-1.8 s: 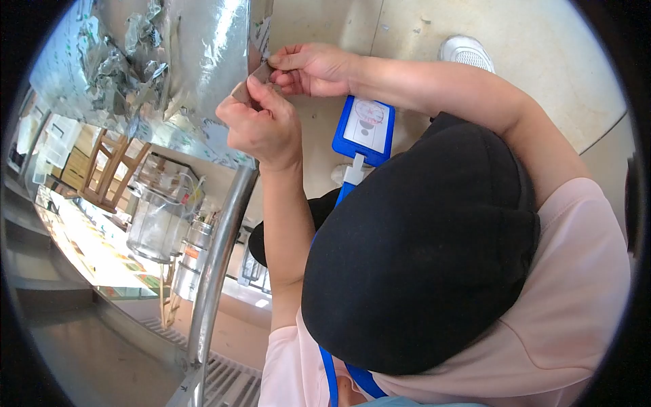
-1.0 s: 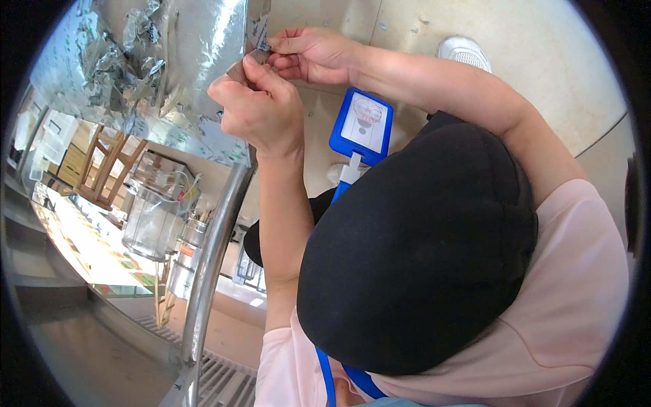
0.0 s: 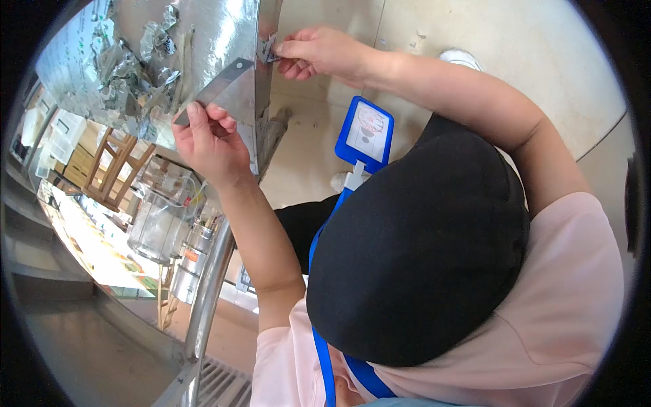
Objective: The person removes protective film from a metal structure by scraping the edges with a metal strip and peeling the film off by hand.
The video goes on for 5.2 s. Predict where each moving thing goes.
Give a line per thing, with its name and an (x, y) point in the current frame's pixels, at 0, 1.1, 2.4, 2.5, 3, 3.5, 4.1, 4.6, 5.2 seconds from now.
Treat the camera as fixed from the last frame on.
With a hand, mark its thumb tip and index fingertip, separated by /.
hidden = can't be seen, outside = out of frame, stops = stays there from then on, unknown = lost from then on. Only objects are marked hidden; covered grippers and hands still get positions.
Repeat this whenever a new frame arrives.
flat metal strip: (214, 90) (218, 77) (249, 82) (261, 81) (260, 82) (257, 82) (259, 72) (262, 60) (221, 74)
scrap of protective film: (267, 50) (275, 91) hidden hidden hidden hidden hidden hidden hidden
left hand: (190, 106)/(196, 108) (290, 95)/(275, 78) (238, 110)/(214, 113) (254, 99)/(238, 99) (259, 85)/(255, 91) (255, 82)/(255, 95) (256, 71)/(253, 81) (258, 61)/(254, 72) (197, 100)/(207, 98)
right hand: (276, 48)/(276, 61) (277, 85)/(277, 103) (285, 58)/(287, 62) (297, 61)/(295, 68) (282, 61)/(275, 66) (280, 61)/(277, 66) (280, 57)/(280, 59) (283, 48)/(280, 56) (275, 49)/(276, 62)

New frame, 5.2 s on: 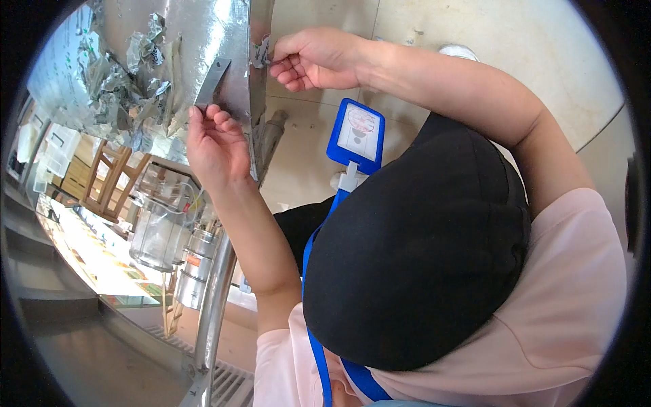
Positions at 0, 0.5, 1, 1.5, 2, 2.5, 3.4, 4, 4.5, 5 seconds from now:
flat metal strip: (212, 84) (211, 94) (211, 94) (211, 94) (211, 94) (211, 94) (211, 94) (222, 89) (244, 93) (240, 94)
scrap of protective film: (262, 53) (264, 54) (271, 54) (263, 74) (190, 131) hidden hidden hidden hidden hidden
left hand: (189, 111)/(199, 109) (194, 136)/(205, 133) (268, 80)/(280, 74) (267, 78)/(278, 70) (189, 131)/(186, 130) (196, 115)/(191, 117) (249, 88)/(233, 75) (248, 103)/(224, 89) (252, 114)/(249, 99) (241, 112)/(236, 95)
right hand: (268, 54)/(269, 67) (279, 49)/(281, 60) (275, 46)/(278, 56) (282, 40)/(283, 38) (271, 52)/(273, 46) (250, 67)/(264, 69) (257, 77)/(262, 76) (252, 88)/(272, 94) (258, 79)/(276, 81) (248, 83)/(262, 101)

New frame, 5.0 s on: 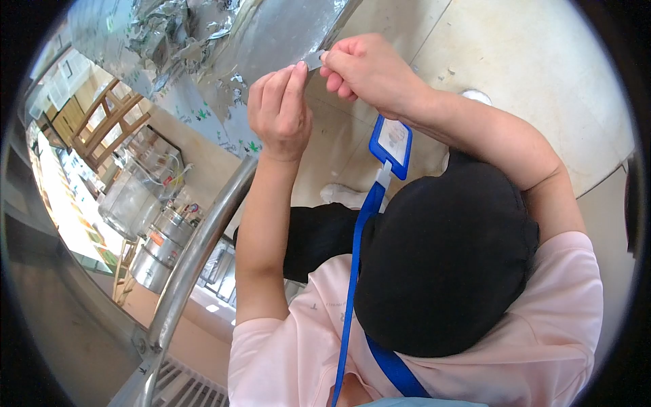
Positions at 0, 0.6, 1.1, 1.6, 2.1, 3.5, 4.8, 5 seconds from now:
flat metal strip: (310, 62) (307, 57) (305, 62) (305, 58) (306, 57) (309, 48) (329, 60) (315, 69)
left hand: (295, 81)/(302, 63) (293, 72)/(300, 59) (289, 77)/(295, 62) (290, 76)/(296, 61) (291, 74)/(296, 62) (294, 39)/(295, 30) (327, 103)/(307, 100) (316, 76)/(307, 84)
right hand: (321, 55)/(325, 77) (321, 51)/(322, 70) (317, 57)/(318, 75) (319, 53)/(316, 72) (320, 58)/(324, 70) (328, 42)/(340, 41) (366, 60)/(362, 74) (343, 61)/(339, 73)

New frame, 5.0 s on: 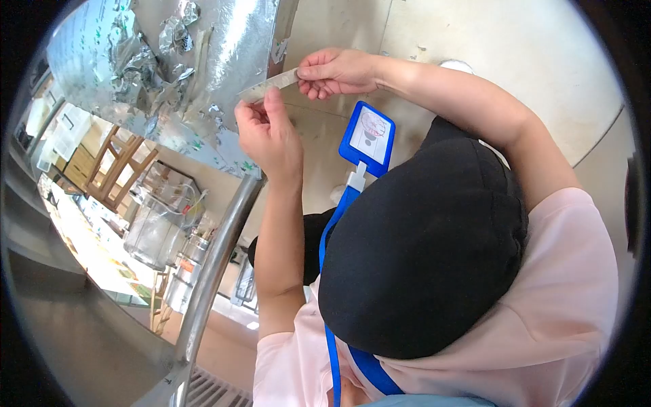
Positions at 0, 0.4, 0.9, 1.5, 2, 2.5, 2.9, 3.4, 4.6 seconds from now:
flat metal strip: (270, 84) (274, 74) (273, 70) (266, 83) (265, 80) (268, 80) (269, 81) (221, 88) (235, 80)
left hand: (272, 91)/(269, 100) (270, 73)/(274, 87) (273, 67)/(274, 81) (264, 76)/(265, 93) (279, 73)/(279, 75) (279, 69)/(280, 73) (281, 69)/(288, 74) (208, 96)/(224, 97) (269, 87)/(283, 83)
right hand: (300, 68)/(300, 80) (292, 59)/(288, 68) (292, 55)/(291, 65) (285, 65)/(285, 78) (288, 59)/(284, 71) (287, 55)/(285, 69) (288, 55)/(286, 68) (288, 54)/(279, 68) (285, 53)/(291, 57)

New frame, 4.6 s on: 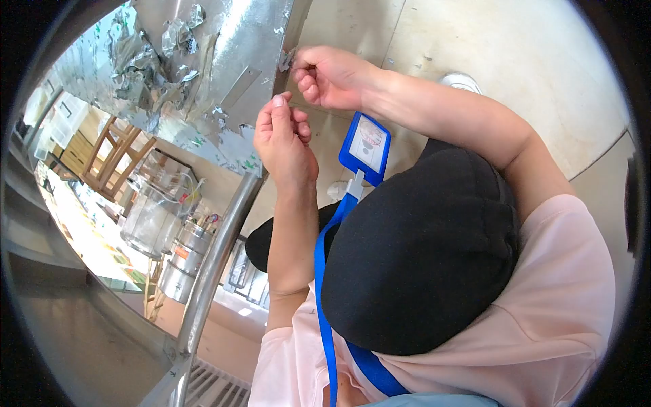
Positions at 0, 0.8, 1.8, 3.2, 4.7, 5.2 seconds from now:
scrap of protective film: (287, 60) (286, 60) (290, 60) (287, 61) (295, 56) (302, 54)
left hand: (274, 98)/(288, 94) (280, 94)/(291, 90) (280, 94)/(287, 86) (274, 102)/(281, 104) (272, 105)/(281, 100) (290, 92)/(304, 90)
right hand: (291, 63)/(298, 67) (295, 62)/(291, 73) (294, 61)/(303, 63) (296, 76)/(302, 55) (305, 62)/(312, 55) (299, 62)/(306, 57)

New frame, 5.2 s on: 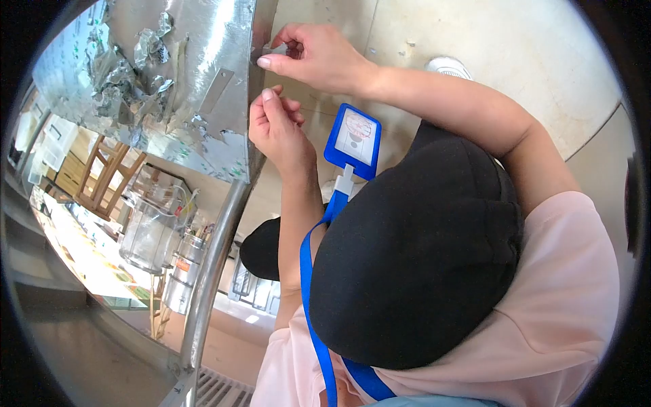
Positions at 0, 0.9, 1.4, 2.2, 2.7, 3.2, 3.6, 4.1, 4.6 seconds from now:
left hand: (266, 91)/(281, 88) (268, 88)/(285, 86) (274, 80)/(293, 79) (276, 81)/(292, 79) (311, 68)/(318, 56) (149, 163)/(148, 140) (134, 144)/(135, 140) (309, 92)/(315, 85) (263, 68)/(260, 51)
right hand: (273, 59)/(280, 53) (280, 55)/(284, 55) (270, 51)/(270, 50) (261, 42)/(265, 36) (325, 73)/(332, 59) (283, 43)/(288, 44) (275, 36)/(269, 42) (277, 34)/(280, 39) (301, 20)/(302, 20)

